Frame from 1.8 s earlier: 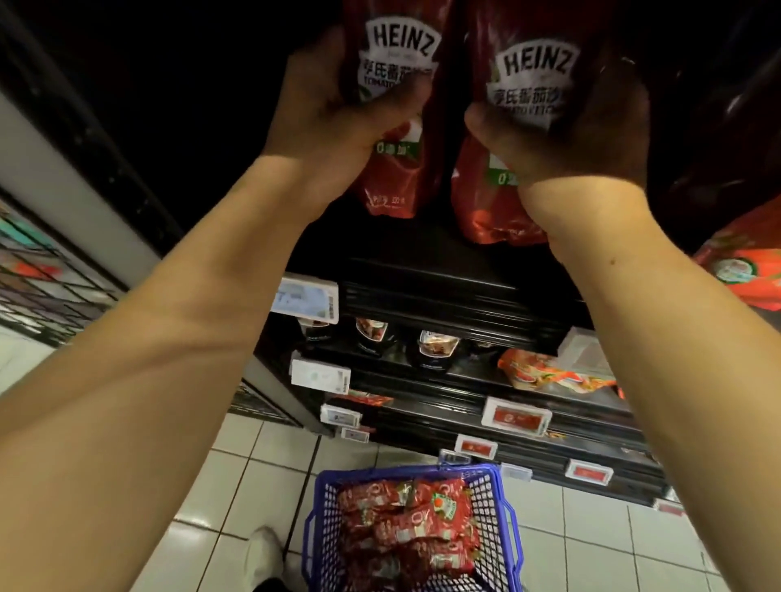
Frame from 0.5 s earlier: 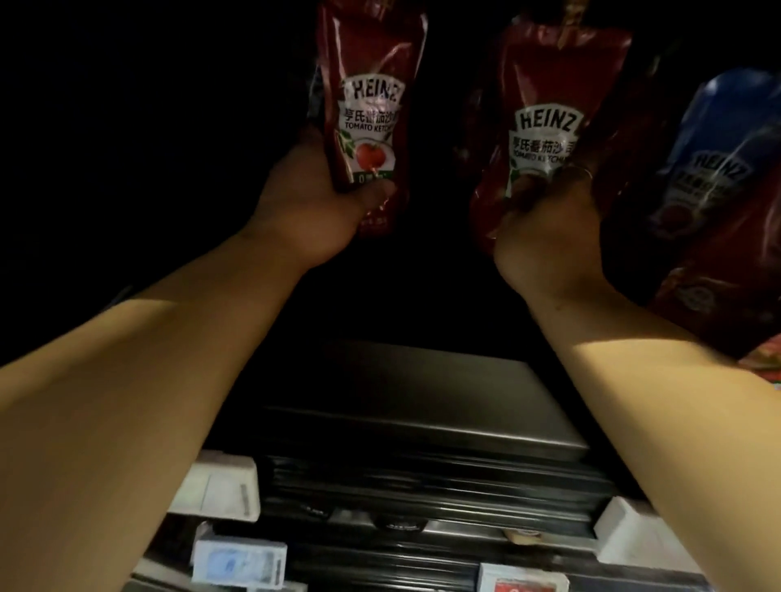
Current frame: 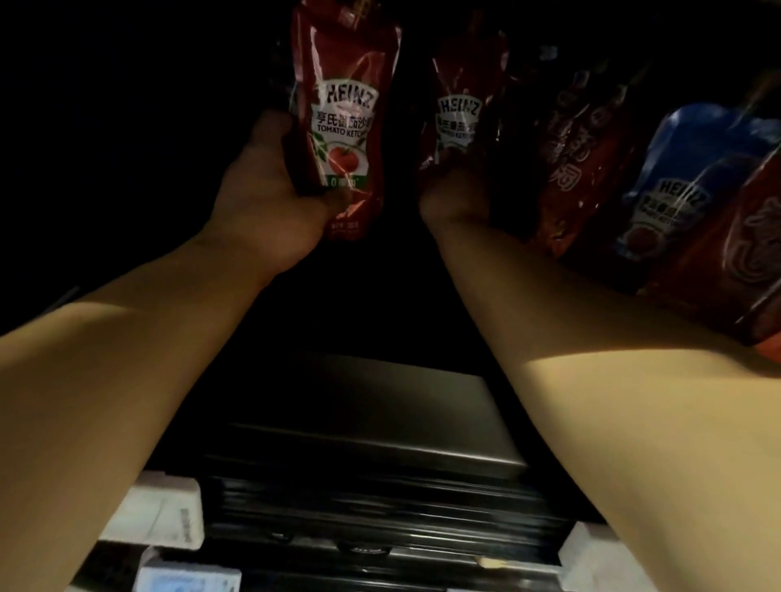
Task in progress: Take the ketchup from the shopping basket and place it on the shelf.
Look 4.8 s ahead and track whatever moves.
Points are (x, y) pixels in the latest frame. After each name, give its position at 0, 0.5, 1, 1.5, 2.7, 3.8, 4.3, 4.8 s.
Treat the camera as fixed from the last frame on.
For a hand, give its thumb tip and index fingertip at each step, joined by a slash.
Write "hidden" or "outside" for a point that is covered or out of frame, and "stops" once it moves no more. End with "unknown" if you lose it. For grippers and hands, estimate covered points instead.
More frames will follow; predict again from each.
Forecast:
red Heinz ketchup pouch: (344, 122) (346, 115) (389, 123) (430, 96) (424, 104) (424, 114) (424, 114) hidden
red Heinz ketchup pouch: (461, 116) (464, 114) (497, 127) (493, 124) (481, 120) (488, 124) (485, 131) hidden
left hand: (352, 192)/(310, 126) (354, 186)/(307, 124) (388, 190)/(347, 125) (423, 198)/(425, 121) (411, 211)/(407, 161) (335, 181)/(325, 156) (270, 163)/(274, 160) (283, 231)/(294, 210)
right hand: (433, 165)/(453, 147) (401, 151)/(485, 129) (453, 166)/(514, 150) (457, 161)/(503, 144) (454, 160)/(508, 132) (402, 178)/(486, 152) (447, 202)/(488, 193) (576, 358)/(596, 351)

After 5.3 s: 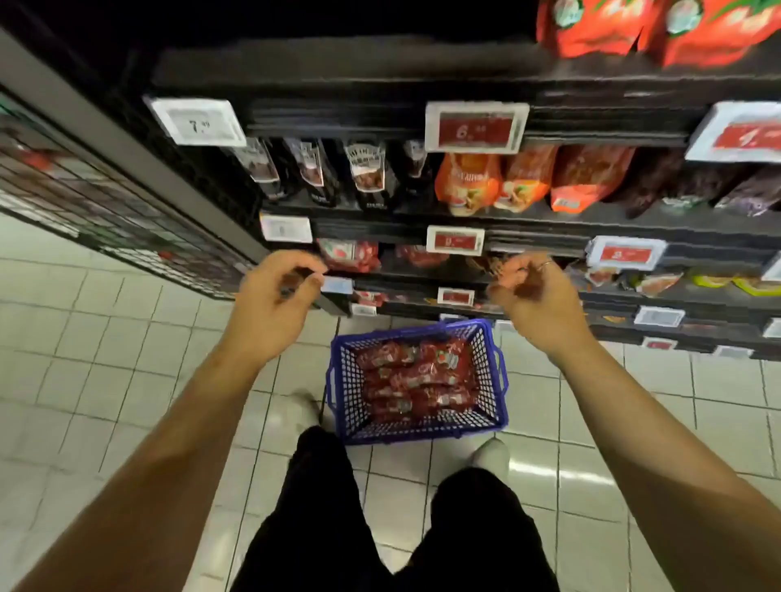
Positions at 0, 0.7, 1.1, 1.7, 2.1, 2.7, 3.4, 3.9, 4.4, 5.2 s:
red Heinz ketchup pouch: (386, 355) (386, 355) (383, 354) (374, 361) (359, 363) (290, 378) (210, 323) (221, 253) (142, 53) outside
red Heinz ketchup pouch: (417, 376) (417, 376) (408, 378) (410, 382) (428, 380) (380, 364) (307, 357) (368, 276) (364, 50) outside
left hand: (318, 276)/(326, 270) (376, 390)/(368, 383) (394, 371)/(377, 344) (385, 375)/(383, 351) (375, 366)/(368, 360) (297, 352)/(327, 354) (201, 320)/(252, 299) (266, 274)/(268, 241) (188, 27)/(184, 21) outside
right hand: (496, 296)/(504, 278) (440, 395)/(446, 396) (414, 372)/(415, 375) (417, 368)/(417, 371) (447, 379)/(442, 376) (393, 343)/(369, 343) (296, 353)/(301, 346) (327, 292)/(355, 259) (323, 49)/(342, 31) outside

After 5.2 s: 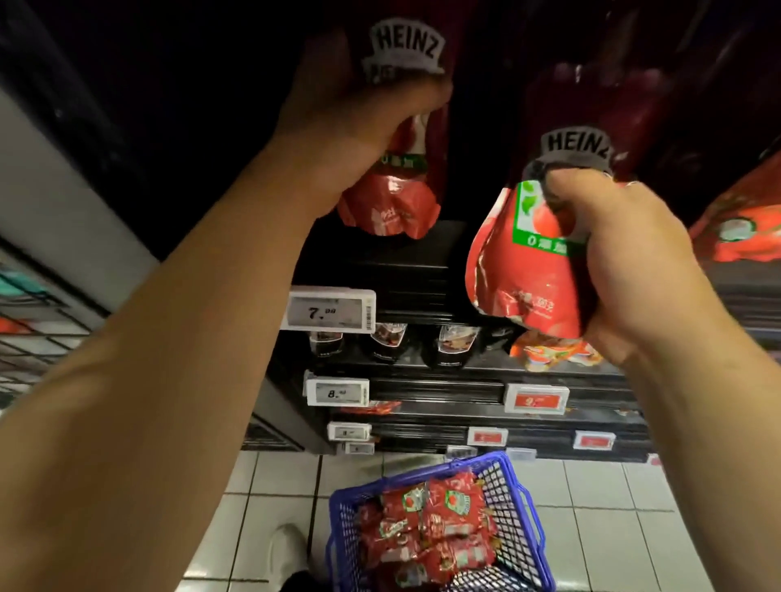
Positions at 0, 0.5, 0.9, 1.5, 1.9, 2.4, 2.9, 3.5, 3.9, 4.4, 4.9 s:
red Heinz ketchup pouch: (400, 104) (377, 59) (359, 40) (342, 25) outside outside outside outside stops
red Heinz ketchup pouch: (561, 201) (547, 181) (509, 63) (484, 40) (528, 27) (530, 18) (502, 16) outside outside outside outside
left hand: (448, 90)/(407, 53) (420, 142)/(375, 55) (405, 127)/(330, 23) (389, 99)/outside (390, 56)/outside (358, 33)/outside (362, 32)/outside (377, 39)/outside (371, 55)/outside (367, 49)/outside (364, 57)/(321, 15)
right hand: (548, 173)/(541, 184) (524, 155)/(514, 168) (486, 35)/(507, 17) (466, 57)/(514, 22) (513, 59)/(567, 25) (525, 45)/(572, 22) (491, 46)/(499, 50) (430, 34)/(447, 18) (444, 56)/(477, 36) (411, 56)/(434, 32) (404, 81)/(422, 52)

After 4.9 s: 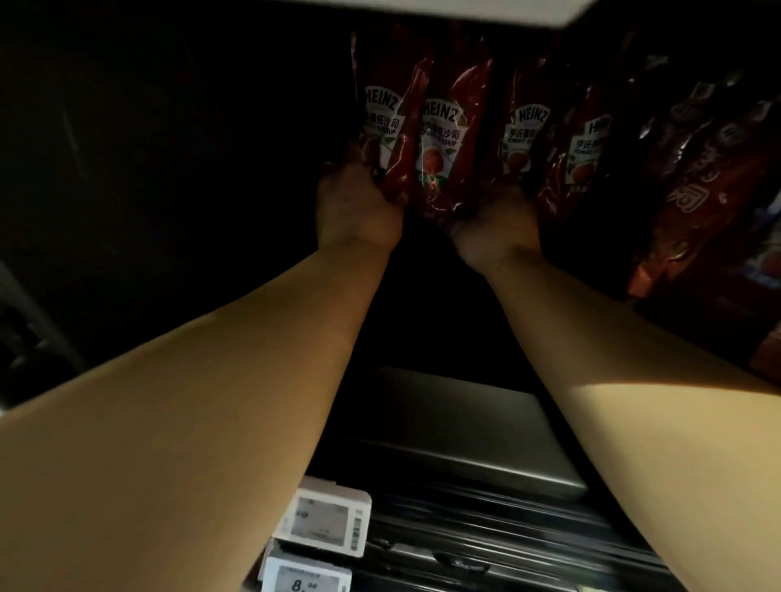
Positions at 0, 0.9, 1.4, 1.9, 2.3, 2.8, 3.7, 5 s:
right hand: (441, 211)/(462, 187) (620, 282)/(612, 280) outside outside outside outside outside unknown

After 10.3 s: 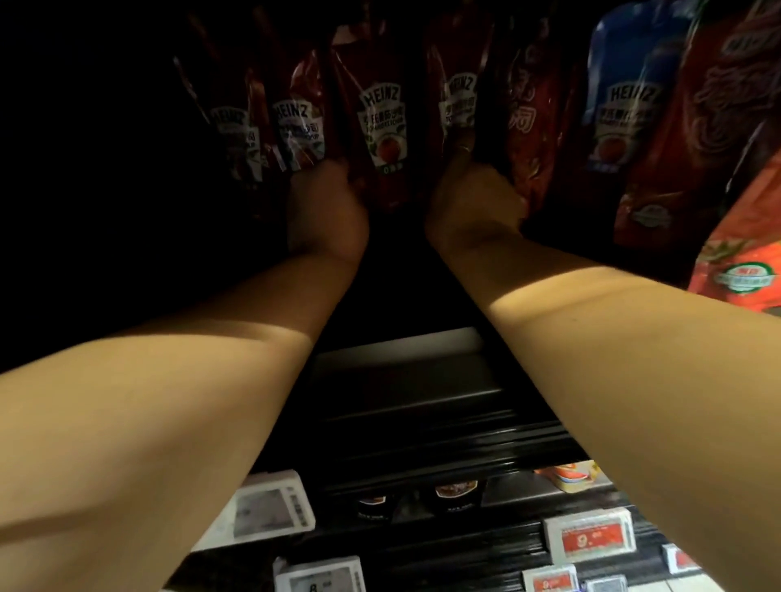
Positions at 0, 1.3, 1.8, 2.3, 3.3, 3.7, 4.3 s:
red Heinz ketchup pouch: (459, 104) (463, 108) (479, 125) hidden hidden hidden hidden
left hand: (348, 178)/(347, 179) (341, 190)/(225, 172) (325, 203)/(261, 167) (357, 344)/(312, 329) outside outside outside
right hand: (452, 178)/(473, 124) (390, 202)/(479, 135) (453, 230)/(468, 218) (621, 362)/(592, 324) outside outside outside

